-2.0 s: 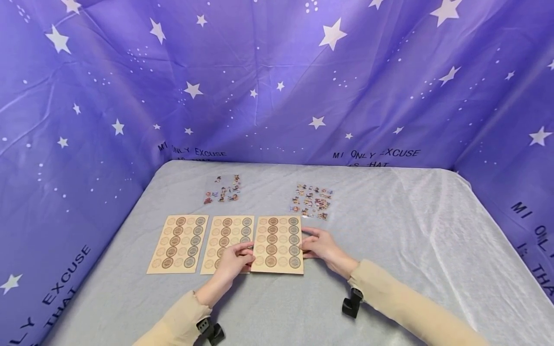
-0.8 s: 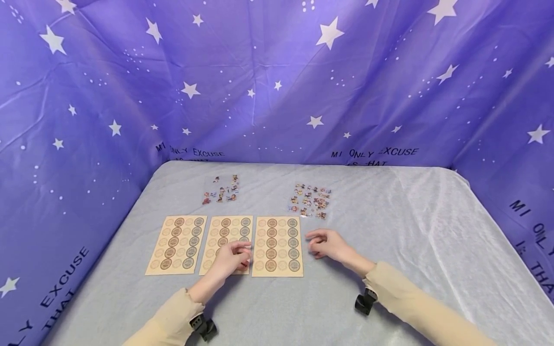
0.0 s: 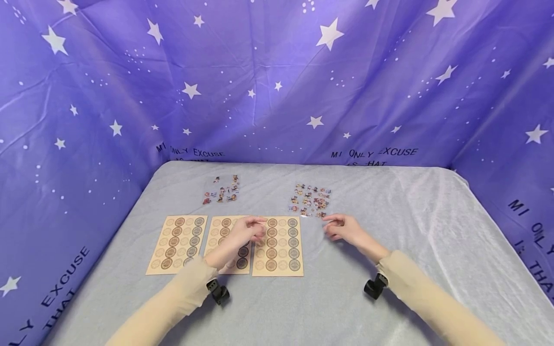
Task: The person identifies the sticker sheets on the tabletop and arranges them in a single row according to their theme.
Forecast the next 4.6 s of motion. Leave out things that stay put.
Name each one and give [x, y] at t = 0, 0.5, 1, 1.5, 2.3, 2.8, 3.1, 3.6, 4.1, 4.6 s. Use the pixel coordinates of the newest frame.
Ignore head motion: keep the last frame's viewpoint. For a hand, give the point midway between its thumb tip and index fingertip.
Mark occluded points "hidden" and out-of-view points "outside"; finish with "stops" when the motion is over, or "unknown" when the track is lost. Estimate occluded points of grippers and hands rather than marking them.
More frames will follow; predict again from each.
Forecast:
left hand: [268, 226] [278, 213] [285, 202] [289, 195] [295, 192] stops
right hand: [330, 226] [335, 217] [338, 210] [340, 205] stops

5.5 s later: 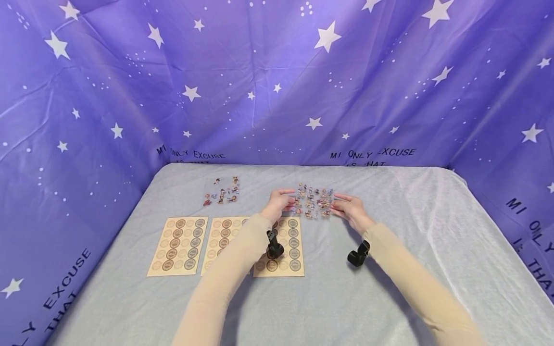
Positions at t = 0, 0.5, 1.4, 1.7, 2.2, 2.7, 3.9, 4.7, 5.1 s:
clear sheet full of cartoon stickers: [314, 202] [316, 203] [324, 215] [327, 221] [330, 232] [332, 238] [333, 244] stops
left hand: [299, 196] [300, 197] [305, 212] [308, 218] [310, 229] [312, 236] [313, 241] [288, 231] [257, 222]
right hand: [339, 200] [344, 202] [354, 213] [358, 218] [360, 227] [361, 233] [363, 239] [343, 231] [321, 225]

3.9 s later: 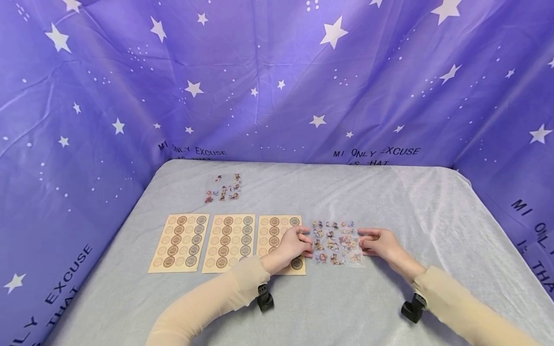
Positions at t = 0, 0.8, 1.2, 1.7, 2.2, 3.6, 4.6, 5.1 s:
left hand: [316, 240] [290, 230] [260, 220] [233, 214] [214, 208] [206, 191] [211, 191] [214, 193]
right hand: [366, 239] [346, 231] [324, 224] [293, 216] [272, 211] [248, 194] stops

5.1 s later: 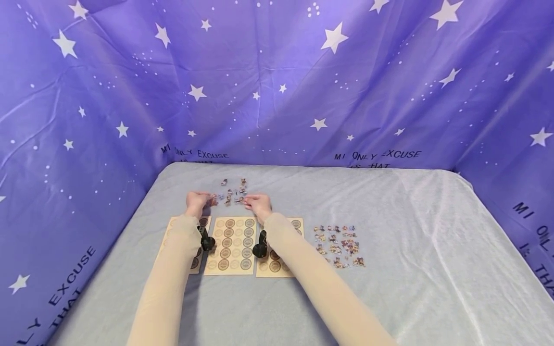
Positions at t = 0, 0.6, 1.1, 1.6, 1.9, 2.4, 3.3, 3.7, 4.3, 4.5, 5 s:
clear sheet with sparse cartoon stickers: [229, 192] [239, 189] [245, 190] [251, 191] [256, 193] [269, 197] [299, 201] [314, 204] [336, 209] [343, 212] [360, 217]
left hand: [216, 195] [222, 194] [228, 194] [234, 195] [240, 198] [252, 200] [282, 204] [296, 206] [317, 211] [323, 213] [342, 219]
right hand: [248, 198] [260, 195] [267, 196] [273, 196] [281, 199] [294, 202] [329, 209] [345, 213] [368, 219] [377, 223] [398, 231]

